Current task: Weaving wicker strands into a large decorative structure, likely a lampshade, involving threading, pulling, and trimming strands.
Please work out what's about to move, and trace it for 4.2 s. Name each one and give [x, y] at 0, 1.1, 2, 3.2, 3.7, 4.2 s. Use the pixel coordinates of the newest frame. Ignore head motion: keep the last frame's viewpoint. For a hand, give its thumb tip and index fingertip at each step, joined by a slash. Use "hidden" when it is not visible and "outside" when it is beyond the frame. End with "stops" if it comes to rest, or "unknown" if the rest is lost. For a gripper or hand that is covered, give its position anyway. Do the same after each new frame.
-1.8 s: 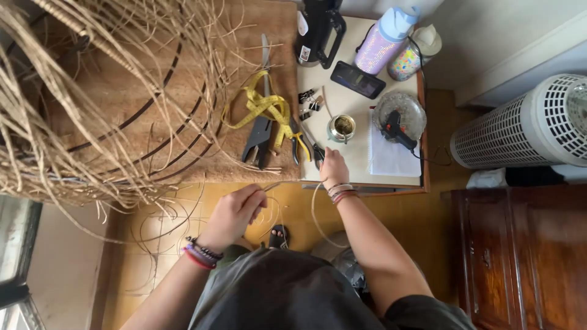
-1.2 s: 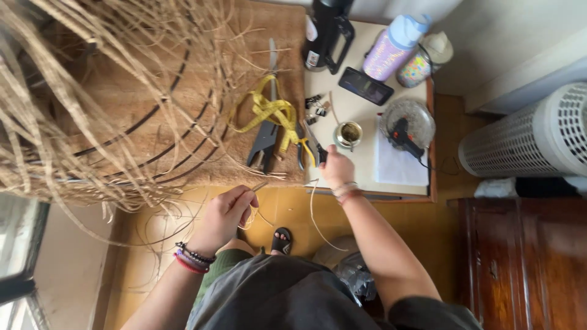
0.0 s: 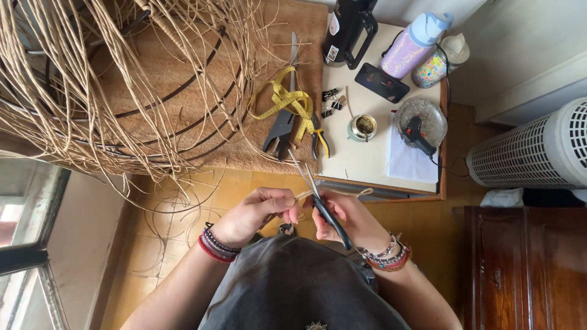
black-handled scissors: [317, 200] [303, 195] [292, 129] [292, 140] stops
bunch of loose wicker strands: [297, 196] [291, 193] [252, 176] [253, 173] [302, 197] [276, 174]
left hand: [295, 197]/[303, 215] [288, 203]/[290, 220] [252, 180]/[263, 188] [190, 138]/[212, 135] [319, 209]/[313, 163] [204, 188]/[210, 186]
right hand: [308, 234]/[312, 222] [302, 217]/[302, 219] [282, 141]/[283, 132] [309, 192]/[306, 211] [319, 194]/[314, 198] [345, 172]/[337, 177]

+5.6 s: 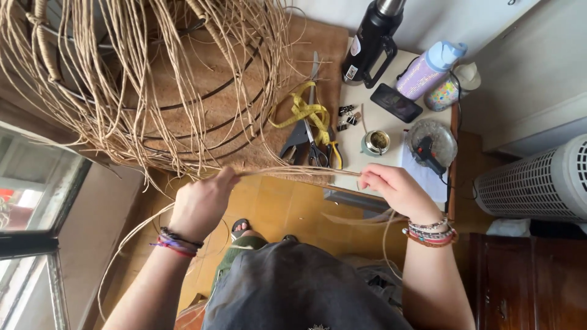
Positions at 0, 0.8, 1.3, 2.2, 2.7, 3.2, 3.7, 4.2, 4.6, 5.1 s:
black-handled scissors: [313, 146] [313, 146] [313, 146] [312, 142] [321, 138] [332, 179] [333, 181] [321, 136] [311, 143] [311, 143]
bunch of loose wicker strands: [293, 171] [302, 188] [309, 180] [277, 174] [262, 161] [311, 174] [319, 182] [297, 165] [283, 155] [293, 165]
left hand: [231, 183]/[230, 179] [295, 205]/[289, 168] [273, 189]/[268, 190] [278, 179]/[269, 188] [259, 165]/[263, 181] [311, 178]/[304, 182] [318, 187]/[318, 205] [298, 173]/[305, 187] [286, 159]/[294, 175] [292, 151]/[306, 144]
right hand: [366, 177]/[359, 185] [332, 184]/[326, 187] [366, 178]/[358, 186] [314, 159]/[321, 149] [318, 158]/[324, 145] [325, 210]/[326, 197] [327, 208]/[330, 208] [322, 154]/[326, 139] [300, 149]/[291, 163] [310, 170]/[302, 179]

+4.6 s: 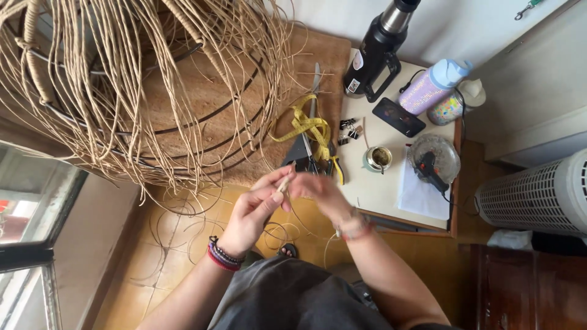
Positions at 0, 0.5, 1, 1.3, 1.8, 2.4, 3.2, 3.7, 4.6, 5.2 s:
bunch of loose wicker strands: [281, 189] [291, 196] [290, 189] [274, 194] [319, 220] [305, 217] [301, 207] [278, 200] [296, 214] [299, 205]
left hand: [283, 193]/[291, 210] [290, 183]/[305, 174] [270, 162]/[290, 166] [205, 157]/[218, 152] [322, 231]/[322, 200] [268, 229]/[256, 181] [311, 226]/[310, 183] [243, 217]/[236, 198] [312, 233]/[300, 187] [302, 223]/[299, 202]
right hand: [299, 174]/[289, 187] [309, 202]/[299, 211] [302, 209]/[295, 223] [332, 222]/[326, 234] [322, 218]/[320, 225] [332, 215]/[320, 212] [310, 207]/[303, 210] [339, 206]/[327, 203] [310, 213]/[304, 217] [315, 205]/[308, 209]

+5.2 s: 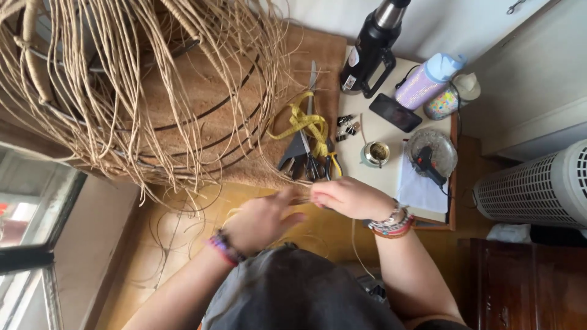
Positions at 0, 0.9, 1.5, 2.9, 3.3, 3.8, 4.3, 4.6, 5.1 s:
black-handled scissors: [308, 157] [313, 159] [312, 196] [326, 143] [326, 144] [319, 156] stops
bunch of loose wicker strands: [301, 197] [260, 178] [288, 189] [296, 168] [292, 158] [287, 174] [310, 166] [307, 170] [289, 185]
left hand: [304, 214]/[300, 194] [261, 182]/[262, 193] [288, 195]/[288, 202] [295, 170]/[295, 187] [293, 163]/[294, 184] [283, 164]/[286, 181] [308, 166]/[327, 161] [303, 151]/[318, 165] [272, 149]/[291, 157]
right hand: [317, 197]/[310, 201] [312, 173]/[317, 167] [310, 217]/[304, 218] [322, 157]/[333, 147] [325, 160]/[333, 143] [319, 183]/[315, 198] [328, 192]/[323, 206] [327, 189]/[314, 163] [308, 208]/[302, 211]

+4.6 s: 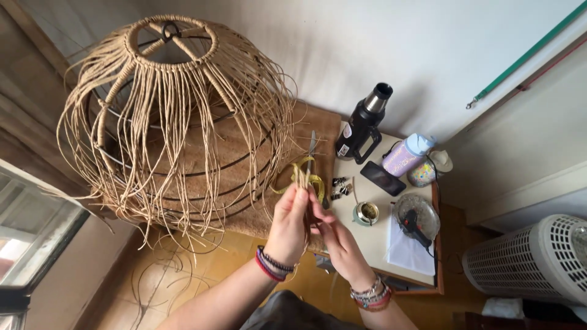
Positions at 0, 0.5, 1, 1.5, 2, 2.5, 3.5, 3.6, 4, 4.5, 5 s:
bunch of loose wicker strands: [307, 206] [291, 220] [257, 229] [301, 244] [284, 221] [286, 224] [280, 224] [280, 227] [305, 248] [304, 231] [271, 221]
left hand: [305, 190]/[316, 201] [280, 188]/[294, 195] [136, 191]/[151, 191] [306, 250]/[307, 218] [251, 236]/[245, 217] [224, 233]/[226, 222] [214, 236]/[210, 230] [223, 248]/[223, 233] [298, 254]/[292, 251] [309, 239]/[302, 242] [271, 225]/[279, 232]
right hand: [322, 224]/[312, 203] [305, 243]/[299, 246] [333, 244]/[333, 260] [310, 238]/[304, 245] [337, 235]/[327, 225] [354, 234]/[341, 226] [355, 235]/[342, 227] [344, 237]/[330, 227] [320, 248]/[306, 241] [311, 231]/[303, 231] [311, 218]/[318, 208]

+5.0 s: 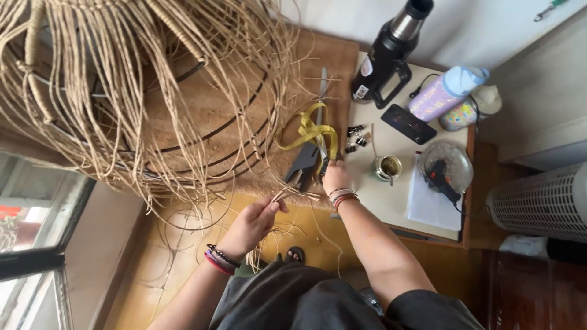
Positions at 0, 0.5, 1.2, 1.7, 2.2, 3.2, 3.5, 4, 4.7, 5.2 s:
black-handled scissors: [326, 160] [340, 179] [335, 216] [344, 183] [323, 175] stops
bunch of loose wicker strands: [275, 199] [267, 192] [315, 209] [304, 204] [283, 213] [300, 217] [298, 218] [278, 210] [310, 222] [306, 220]
left hand: [275, 205]/[285, 211] [268, 197]/[280, 199] [314, 218]/[313, 218] [306, 207]/[305, 225] [289, 214]/[290, 235] [295, 194]/[312, 199] [289, 188]/[304, 195] [161, 172]/[177, 174] [274, 231]/[279, 218] [308, 250]/[316, 198]
right hand: [325, 176]/[332, 165] [344, 195]/[349, 186] [330, 238]/[333, 237] [330, 204]/[337, 201] [311, 180]/[301, 187] [308, 222]/[309, 229] [305, 218]/[307, 223] [351, 219]/[354, 235] [347, 226]/[337, 217] [320, 223]/[309, 216]

